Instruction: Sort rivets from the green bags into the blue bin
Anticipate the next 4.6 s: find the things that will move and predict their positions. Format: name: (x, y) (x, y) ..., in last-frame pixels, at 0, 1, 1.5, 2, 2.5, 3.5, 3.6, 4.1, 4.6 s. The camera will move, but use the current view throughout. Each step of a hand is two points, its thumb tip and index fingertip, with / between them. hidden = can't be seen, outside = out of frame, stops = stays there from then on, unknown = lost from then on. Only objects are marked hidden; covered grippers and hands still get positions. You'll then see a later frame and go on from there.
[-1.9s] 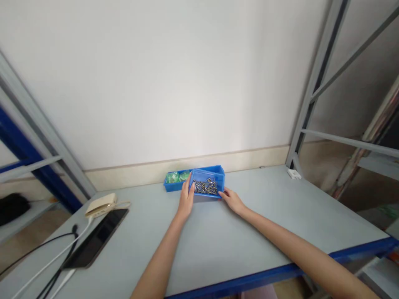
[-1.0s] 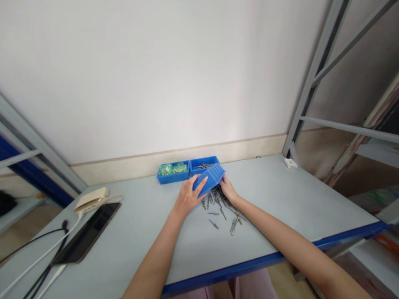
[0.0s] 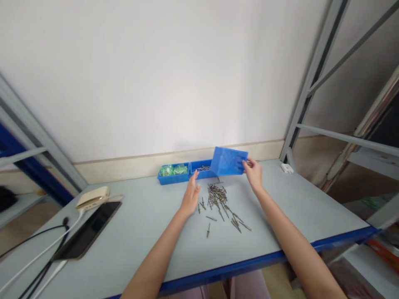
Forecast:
blue plastic bin: (228, 162) (261, 169) stops
blue plastic bin: (203, 169) (203, 169) (203, 169) (203, 169) (203, 170) (202, 174) (203, 175) (202, 168) (225, 160)
pile of silver metal rivets: (203, 169) (203, 169) (203, 169) (203, 169) (204, 169) (210, 190) (211, 193) stops
left hand: (198, 186)/(197, 172) (209, 191)/(207, 182) (208, 190)/(205, 181) (195, 182)/(191, 175) (190, 179)/(187, 176) (198, 187)/(185, 171) (199, 189)/(187, 172) (193, 178)/(180, 166) (203, 187)/(202, 180)
right hand: (243, 161)/(243, 159) (228, 228)/(229, 199) (212, 193)/(211, 180) (221, 174)/(220, 171) (219, 174)/(216, 173) (213, 179)/(210, 177) (213, 178)/(211, 178) (217, 170)/(215, 171) (239, 159)/(239, 162)

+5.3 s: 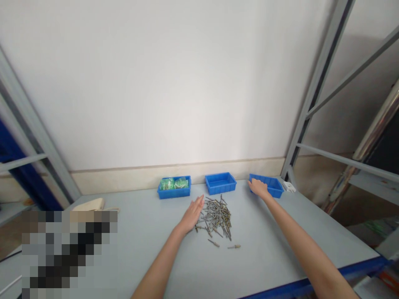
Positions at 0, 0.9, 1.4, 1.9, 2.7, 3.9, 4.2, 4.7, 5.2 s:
blue plastic bin: (267, 186) (241, 181) stops
blue plastic bin: (221, 183) (221, 183) (207, 185) (210, 186) (211, 186) stops
blue plastic bin: (175, 188) (175, 188) (175, 188) (175, 188) (175, 188) (174, 191) (171, 188) (196, 188) (194, 190)
bunch of green plastic bags: (174, 184) (174, 184) (174, 184) (174, 184) (174, 184) (173, 188) (170, 187) (203, 225) (200, 241)
left hand: (204, 202)/(205, 196) (204, 202)/(207, 199) (205, 201)/(202, 195) (205, 205)/(205, 195) (207, 206)/(208, 196) (160, 193)/(161, 194) (154, 192)/(154, 190) (194, 204)/(197, 198) (195, 203)/(195, 191)
right hand: (249, 182)/(252, 182) (227, 183)/(228, 181) (223, 181)/(224, 181) (231, 179)/(234, 182) (217, 185)/(216, 175) (186, 187)/(185, 194) (185, 194)/(183, 194) (207, 187)/(198, 188) unknown

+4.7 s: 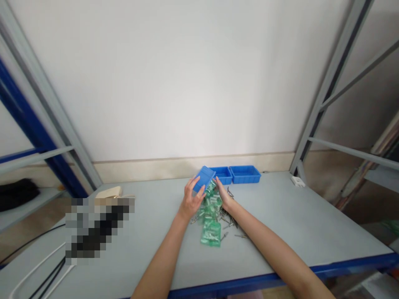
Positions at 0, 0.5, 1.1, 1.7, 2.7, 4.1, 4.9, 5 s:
blue plastic bin: (204, 179) (203, 180) (178, 173) (176, 181) (190, 178) stops
bunch of green plastic bags: (211, 213) (209, 227) stops
metal rivet: hidden hidden hidden hidden (221, 186) (213, 198) (215, 192) (215, 191)
left hand: (202, 193)/(206, 187) (204, 192)/(203, 181) (180, 180)/(171, 172) (162, 178)/(163, 183) (203, 186)/(204, 193) (212, 196)/(212, 198) (212, 191)/(211, 196) (212, 191)/(211, 198)

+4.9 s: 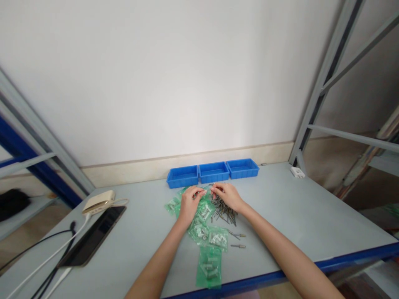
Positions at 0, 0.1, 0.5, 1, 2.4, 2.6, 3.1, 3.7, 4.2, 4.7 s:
metal rivet: hidden hidden hidden hidden (231, 196) (231, 195) (214, 198) (214, 196) (214, 192) (214, 192)
left hand: (205, 190)/(205, 195) (205, 190)/(205, 197) (203, 189)/(203, 196) (204, 189)/(204, 198) (198, 187)/(200, 195) (199, 188)/(201, 196) (211, 196)/(211, 201) (212, 196)/(210, 201) (211, 193)/(211, 200) (211, 193)/(211, 200)
right hand: (211, 188)/(213, 197) (211, 187)/(214, 198) (211, 187)/(212, 195) (211, 188)/(212, 195) (231, 199)/(231, 196) (233, 197)/(233, 195) (216, 198)/(216, 198) (217, 194)/(217, 195) (217, 190)/(218, 199) (217, 189)/(218, 198)

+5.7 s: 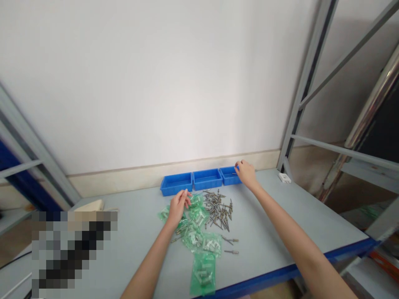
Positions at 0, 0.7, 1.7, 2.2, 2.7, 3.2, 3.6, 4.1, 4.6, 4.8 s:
metal rivet: hidden (227, 196) (203, 197) (204, 202) (205, 200) (205, 199) (206, 199) (234, 168) hidden hidden
left hand: (188, 190)/(191, 196) (192, 193)/(195, 200) (201, 199)/(201, 203) (204, 204)/(203, 208) (201, 198)/(200, 207) (201, 197)/(198, 208) (202, 198)/(199, 208) (190, 190)/(194, 194) (191, 192)/(196, 199) (193, 193)/(197, 200)
right hand: (235, 170)/(235, 170) (229, 198)/(228, 199) (206, 196)/(205, 199) (208, 201)/(212, 208) (208, 199)/(210, 211) (207, 199)/(213, 210) (207, 198)/(210, 210) (234, 165)/(237, 169) (225, 208)/(224, 208) (222, 202)/(221, 202)

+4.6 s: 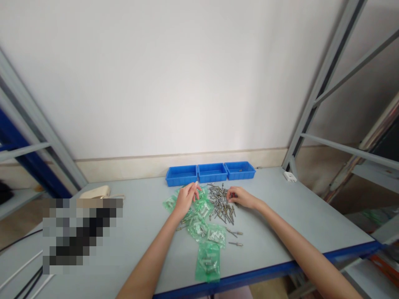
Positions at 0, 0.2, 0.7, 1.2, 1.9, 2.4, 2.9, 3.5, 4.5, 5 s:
metal rivet: (227, 198) (225, 194) (212, 193) (213, 190) (212, 190) (212, 190) (225, 175) hidden hidden hidden
metal rivet: hidden hidden hidden hidden hidden hidden (235, 202) (234, 201) (211, 191) (212, 190)
left hand: (197, 183)/(201, 191) (200, 185)/(202, 192) (209, 192)/(207, 200) (210, 192)/(209, 199) (210, 191)/(209, 199) (209, 191)/(209, 198) (203, 186)/(204, 197) (202, 186)/(203, 198) (209, 192)/(207, 198) (210, 191)/(208, 195)
right hand: (229, 202)/(228, 202) (226, 195)/(226, 195) (213, 194)/(213, 194) (216, 188)/(218, 196) (216, 189)/(217, 198) (215, 188)/(215, 196) (226, 172)/(228, 184) (235, 197)/(238, 196) (214, 192)/(214, 194) (215, 188)/(215, 195)

